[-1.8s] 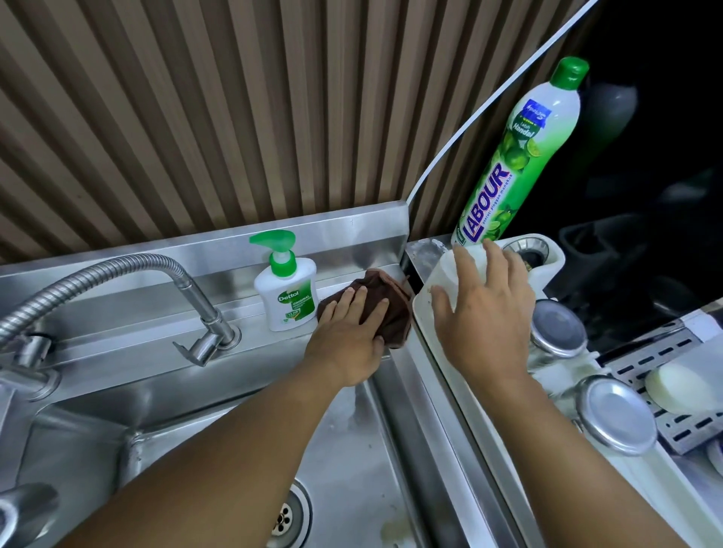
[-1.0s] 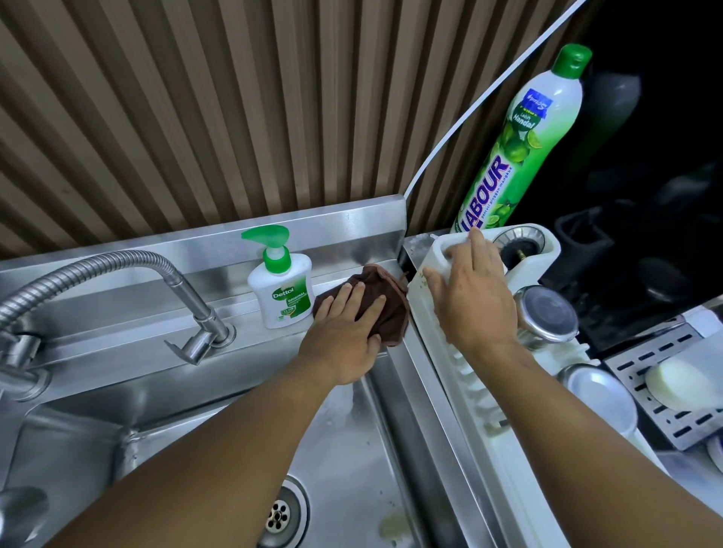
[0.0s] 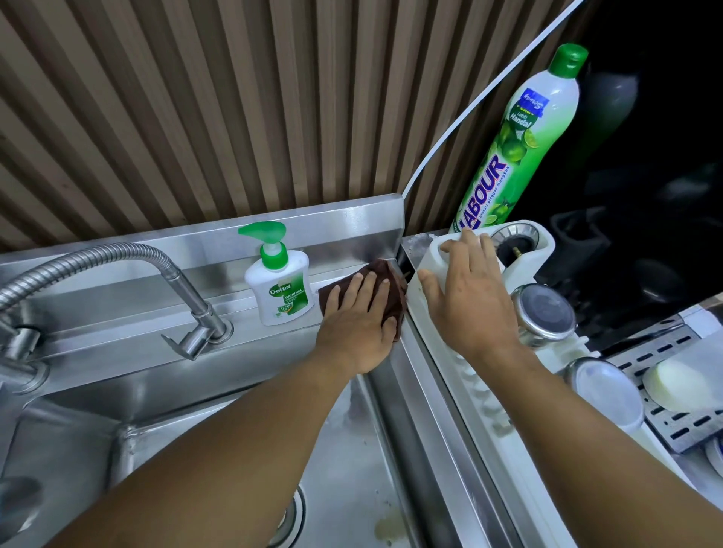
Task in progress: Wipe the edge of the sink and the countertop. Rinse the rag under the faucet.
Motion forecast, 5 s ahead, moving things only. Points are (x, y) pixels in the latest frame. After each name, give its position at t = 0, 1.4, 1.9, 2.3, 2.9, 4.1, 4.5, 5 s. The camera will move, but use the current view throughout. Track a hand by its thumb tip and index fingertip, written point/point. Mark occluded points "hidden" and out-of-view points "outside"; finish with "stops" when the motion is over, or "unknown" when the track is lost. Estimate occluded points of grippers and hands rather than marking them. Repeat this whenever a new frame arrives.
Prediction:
brown rag: (371, 288) (369, 309) (384, 349) (410, 392) outside outside outside outside
left hand: (390, 313)/(383, 276) (385, 354)/(393, 309) (388, 353)/(383, 341) (413, 405)/(415, 394) outside outside outside outside
right hand: (428, 273)/(449, 255) (389, 359)/(389, 321) (395, 387)/(397, 348) (422, 444)/(415, 395) outside outside outside outside

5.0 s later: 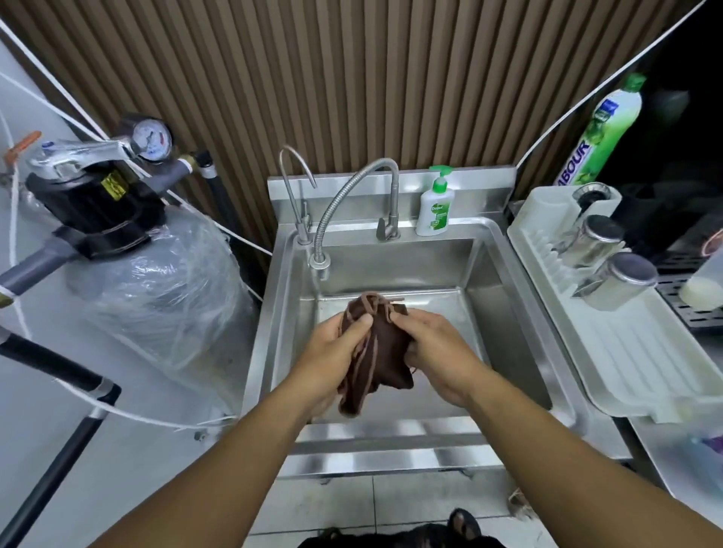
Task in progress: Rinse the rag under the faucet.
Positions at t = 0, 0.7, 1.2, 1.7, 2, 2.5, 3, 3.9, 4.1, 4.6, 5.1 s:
brown rag: (375, 350) (455, 294) (416, 314) (403, 313) (399, 323) (427, 342) (441, 356) (433, 349) (429, 344) (397, 324) (401, 329)
flexible metal faucet spout: (348, 185) (348, 185) (348, 185) (348, 185) (350, 189) (376, 195) (414, 195) stops
left hand: (369, 318)/(379, 320) (418, 263)/(427, 269) (388, 318)/(411, 288) (350, 283)/(349, 275) (322, 249)/(320, 238) (361, 265)/(361, 276) (403, 265)/(412, 260) (375, 227)/(384, 241) (379, 249)/(396, 275) (387, 310)/(387, 309) (392, 300)/(398, 311)
right hand: (390, 316)/(376, 323) (470, 255)/(469, 258) (423, 300)/(415, 286) (415, 301)/(399, 292) (408, 309)/(392, 304) (436, 329)/(429, 324) (453, 346)/(444, 341) (444, 340)/(435, 334) (441, 336)/(432, 330) (400, 303)/(393, 315) (407, 303)/(398, 306)

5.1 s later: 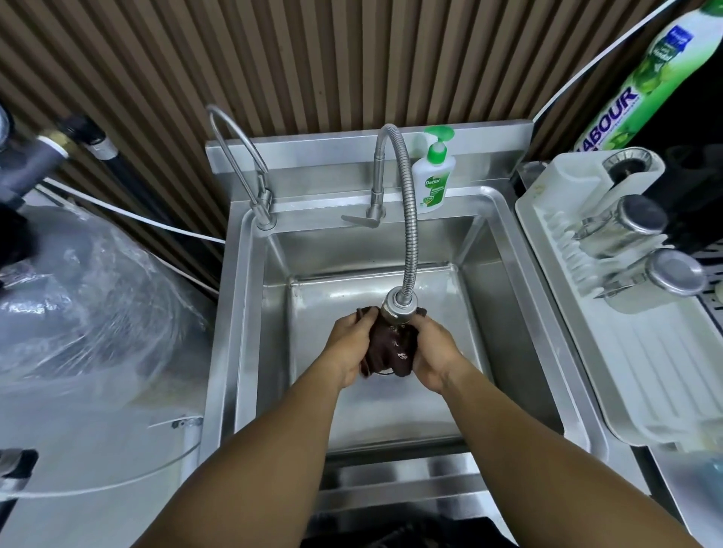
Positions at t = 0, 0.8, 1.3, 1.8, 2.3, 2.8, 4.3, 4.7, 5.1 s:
brown rag: (391, 345) (393, 344) (400, 350) (402, 356) (394, 349) (398, 356) (390, 351) (391, 343) (401, 345)
left hand: (379, 308)/(387, 320) (396, 313)/(397, 328) (409, 308)/(410, 327) (414, 309)/(414, 331) (385, 313)/(395, 320) (409, 313)/(406, 327) (397, 315)/(399, 320) (381, 313)/(382, 316) (393, 373)/(401, 337)
right hand: (397, 313)/(387, 316) (390, 319)/(388, 305) (405, 301)/(390, 325) (407, 303)/(389, 331) (398, 319)/(388, 332) (387, 318)/(387, 322) (384, 315)/(388, 323) (393, 318)/(395, 319) (404, 331)/(388, 323)

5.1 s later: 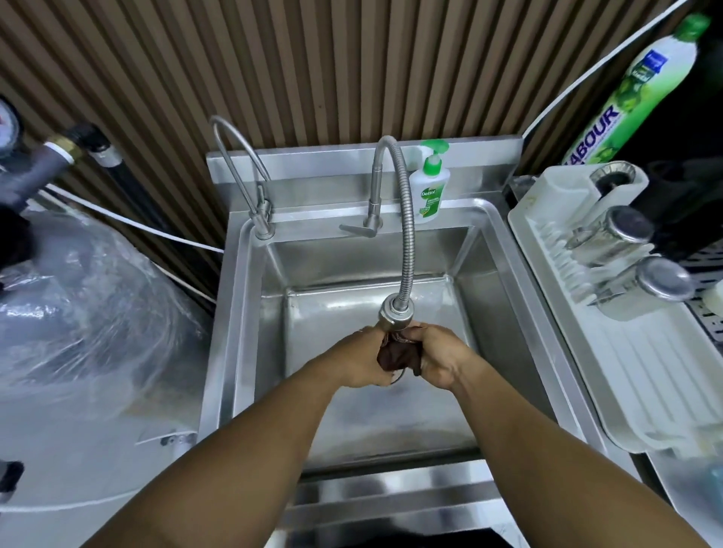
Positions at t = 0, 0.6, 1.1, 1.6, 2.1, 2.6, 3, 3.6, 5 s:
brown rag: (400, 353) (401, 356) (395, 344) (387, 342) (388, 355) (387, 337) (371, 320) (371, 326) (393, 381)
metal faucet lever: (357, 230) (357, 230) (357, 230) (357, 230) (357, 230) (357, 230) (357, 230) (360, 226) (373, 232)
left hand: (391, 380)/(400, 344) (382, 350)/(382, 344) (385, 342)/(377, 341) (383, 351)/(379, 339) (375, 347)/(380, 336) (382, 348)/(381, 338) (370, 346)/(372, 334) (354, 243)/(366, 230) (372, 385)/(371, 382)
right hand: (402, 338)/(386, 331) (395, 316)/(388, 338) (383, 372)/(392, 365) (388, 351)/(387, 350) (383, 378)/(393, 365) (387, 343)/(364, 311) (378, 336)/(377, 331) (390, 347)/(383, 332) (396, 405)/(394, 391)

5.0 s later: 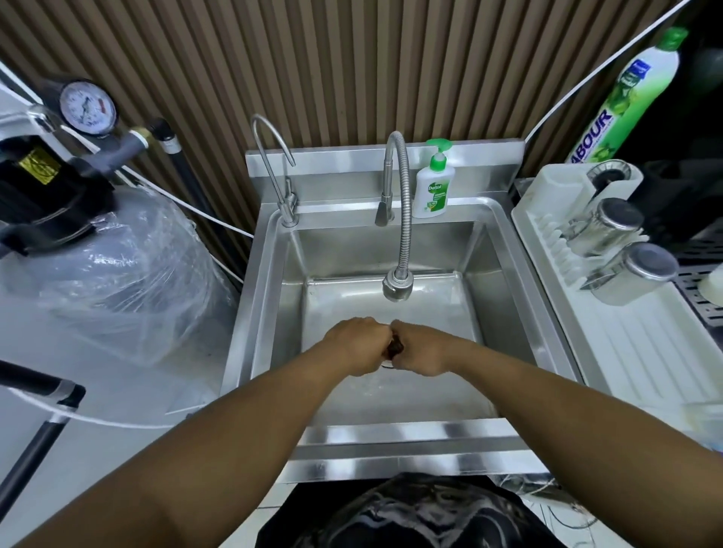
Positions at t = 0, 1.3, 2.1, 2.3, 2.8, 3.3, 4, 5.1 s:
brown rag: (393, 345) (382, 346) (384, 355) (384, 351) (383, 340) (377, 348) (388, 352) (395, 359)
left hand: (374, 348)/(374, 347) (370, 352)/(372, 334) (376, 374)/(375, 369) (378, 373)/(375, 368) (363, 344)/(368, 323) (352, 360)/(364, 340) (381, 357)/(380, 358) (365, 353)/(377, 331)
right hand: (394, 363)/(393, 352) (378, 372)/(375, 361) (407, 364)/(387, 338) (398, 360)/(383, 326) (383, 364)/(376, 357) (366, 376)/(358, 377) (398, 343)/(392, 332) (377, 372)/(388, 356)

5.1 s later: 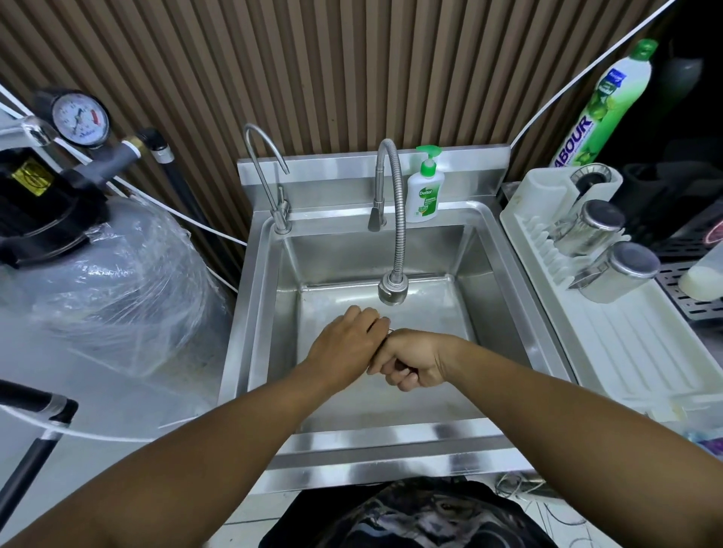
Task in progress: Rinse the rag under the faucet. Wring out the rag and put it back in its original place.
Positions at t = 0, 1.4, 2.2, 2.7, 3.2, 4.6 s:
brown rag: (393, 362) (385, 299) (396, 217) (389, 204) (388, 235) (609, 321)
left hand: (363, 356)/(374, 335) (396, 268)/(390, 248) (362, 180)/(385, 169) (347, 134)/(360, 158) (345, 161)/(350, 159) (593, 311)/(569, 255)
right hand: (376, 375)/(386, 359) (398, 255)/(404, 264) (396, 211)/(427, 208) (415, 154)/(437, 188) (424, 167)/(446, 149) (654, 293)/(645, 274)

